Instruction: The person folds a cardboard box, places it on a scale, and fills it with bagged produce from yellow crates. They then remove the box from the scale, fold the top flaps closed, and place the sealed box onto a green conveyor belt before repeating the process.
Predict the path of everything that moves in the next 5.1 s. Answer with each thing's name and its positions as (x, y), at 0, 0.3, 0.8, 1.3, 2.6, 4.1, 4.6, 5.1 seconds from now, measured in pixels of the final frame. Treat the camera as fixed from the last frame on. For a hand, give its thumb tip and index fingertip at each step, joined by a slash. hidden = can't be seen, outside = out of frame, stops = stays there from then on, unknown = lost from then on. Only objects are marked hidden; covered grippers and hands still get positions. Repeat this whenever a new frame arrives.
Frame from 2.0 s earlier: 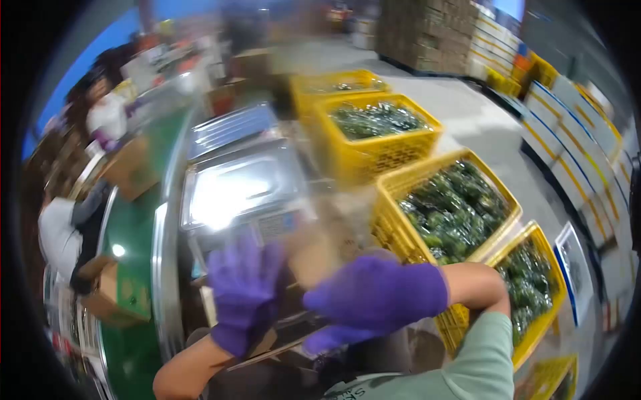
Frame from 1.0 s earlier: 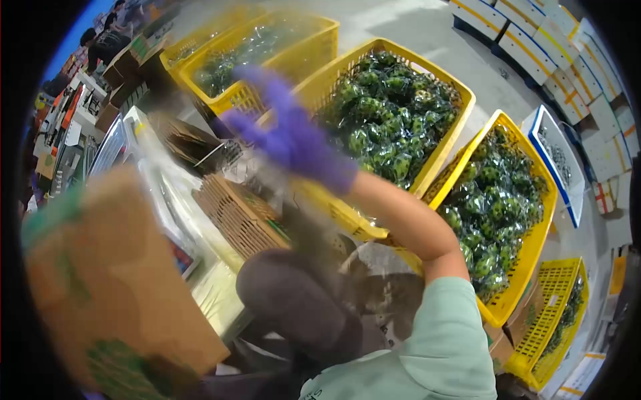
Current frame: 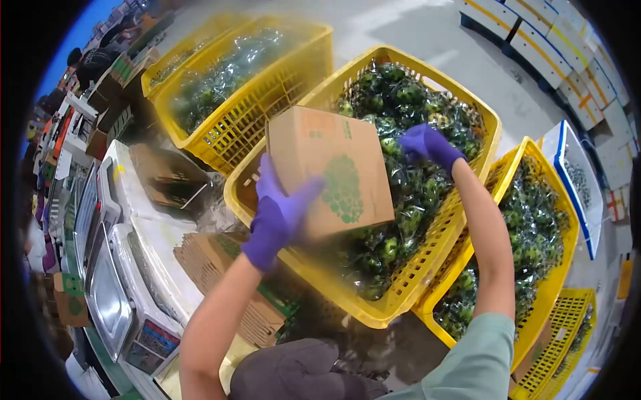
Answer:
brown cardboard box with green print: (330, 175) (339, 171) (342, 171) (281, 146) (169, 260) (78, 312) stops
bagged green fruit: (399, 148) (396, 153) hidden hidden (173, 306) hidden hidden hidden
bagged green fruit: hidden hidden hidden hidden (278, 145) (69, 315) stops
left hand: (320, 184)/(270, 155) (336, 174)/(286, 143) (311, 177)/(284, 143) (191, 196)/(230, 177) (138, 339)/(143, 317) (100, 388)/(98, 378) (100, 381)/(99, 372) (102, 382)/(101, 374)
right hand: (395, 143)/(398, 140) (385, 144)/(403, 136) (391, 158)/(382, 153) (286, 148)/(263, 139) (274, 276)/(272, 204) unknown

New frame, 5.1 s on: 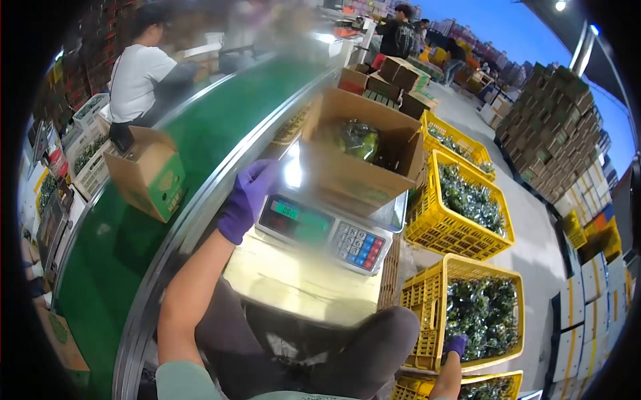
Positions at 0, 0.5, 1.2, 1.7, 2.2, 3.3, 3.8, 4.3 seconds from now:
bagged green fruit: hidden (506, 135) (393, 154) (393, 154) (393, 154) (393, 154) (393, 154) hidden
bagged green fruit: hidden hidden hidden hidden hidden outside (508, 187) (351, 137)
left hand: (271, 167)/(280, 166) (278, 171)/(288, 170) (270, 166)/(281, 163) (275, 169)/(284, 168) (264, 173)/(270, 162) (248, 166)/(254, 157) (311, 150)/(312, 118) (300, 149)/(303, 120)
right hand: (452, 342)/(455, 338) (496, 173)/(500, 162) (447, 323)/(450, 324) (440, 332)/(438, 332) (461, 321)/(475, 312) outside (512, 239)/(529, 187) (391, 134)/(386, 123)

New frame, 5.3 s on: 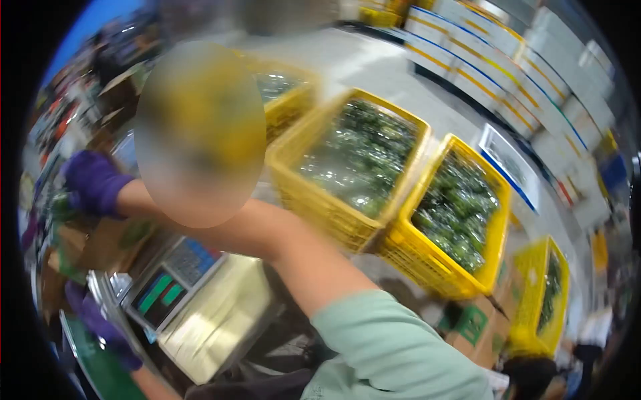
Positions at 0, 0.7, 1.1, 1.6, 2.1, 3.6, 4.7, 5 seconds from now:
bagged green fruit: hidden hidden hidden hidden (406, 222) hidden (79, 237) (91, 214)
left hand: (86, 303)/(72, 287) (80, 268)/(70, 252) (81, 269)/(69, 250) (115, 293)/(96, 268) (105, 272)/(88, 249) (110, 344)/(86, 331) (106, 341)/(90, 328) (109, 341)/(89, 326)
right hand: (78, 200)/(78, 186) (466, 232)/(481, 221) (470, 220)/(482, 210) (452, 201)/(459, 187) (404, 228)/(404, 217) (72, 244)/(68, 238) (99, 201)/(95, 190) (94, 204)/(93, 196)

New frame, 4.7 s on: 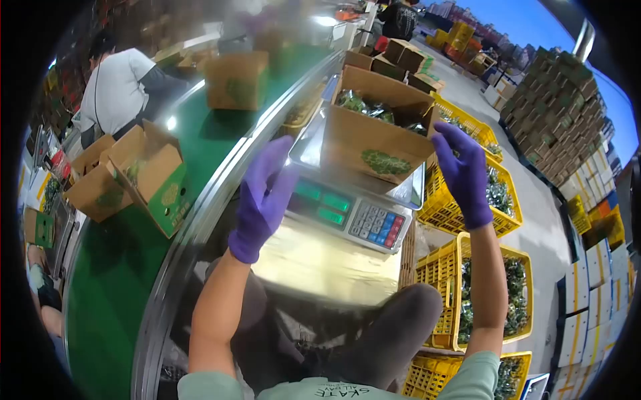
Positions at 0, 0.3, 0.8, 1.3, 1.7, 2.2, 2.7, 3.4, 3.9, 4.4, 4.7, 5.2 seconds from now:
bagged green fruit: (381, 113) (382, 111) (444, 78) (413, 312) (460, 341) (473, 335) (472, 332) (469, 334) (468, 332) (466, 333) (416, 318) (364, 278)
bagged green fruit: hidden hidden hidden hidden hidden hidden hidden hidden (469, 369) (521, 356) (546, 197) (382, 106)
left hand: (289, 169)/(286, 142) (295, 175)/(294, 143) (296, 177)/(296, 149) (417, 342)/(425, 284) (471, 359)/(479, 319) (475, 348)/(492, 318) (475, 347)/(490, 316) (475, 350)/(485, 317) (475, 347)/(484, 315) (466, 352)/(488, 312) (419, 347)/(438, 292) (371, 305)/(377, 247)
right hand: (436, 137)/(436, 125) (389, 110)/(393, 107) (471, 81)/(467, 81) (438, 327)/(442, 291) (494, 376)/(499, 375) (481, 369)/(496, 366) (493, 379)/(498, 375) outside/(487, 399) (473, 366)/(473, 368) (526, 364)/(528, 357) (565, 217)/(568, 198) (434, 185)/(434, 170)

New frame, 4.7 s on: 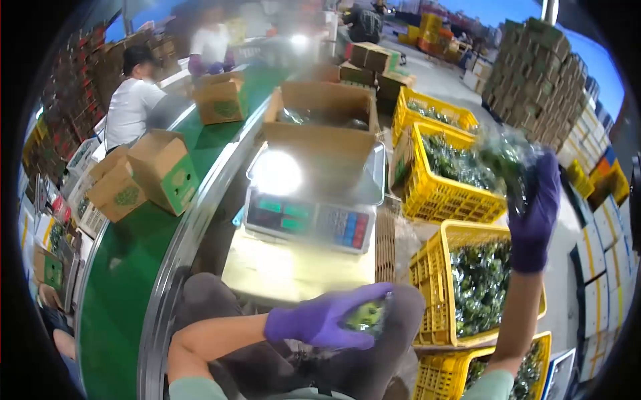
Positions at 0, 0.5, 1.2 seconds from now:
bagged green fruit: (367, 315) (304, 277) hidden
bagged green fruit: (504, 158) (307, 112) (307, 112)
left hand: (370, 346)/(388, 285) (312, 303)/(316, 245) (322, 287)/(342, 268)
right hand: (534, 175)/(534, 153) (338, 173)/(343, 158) (521, 344)/(541, 338)

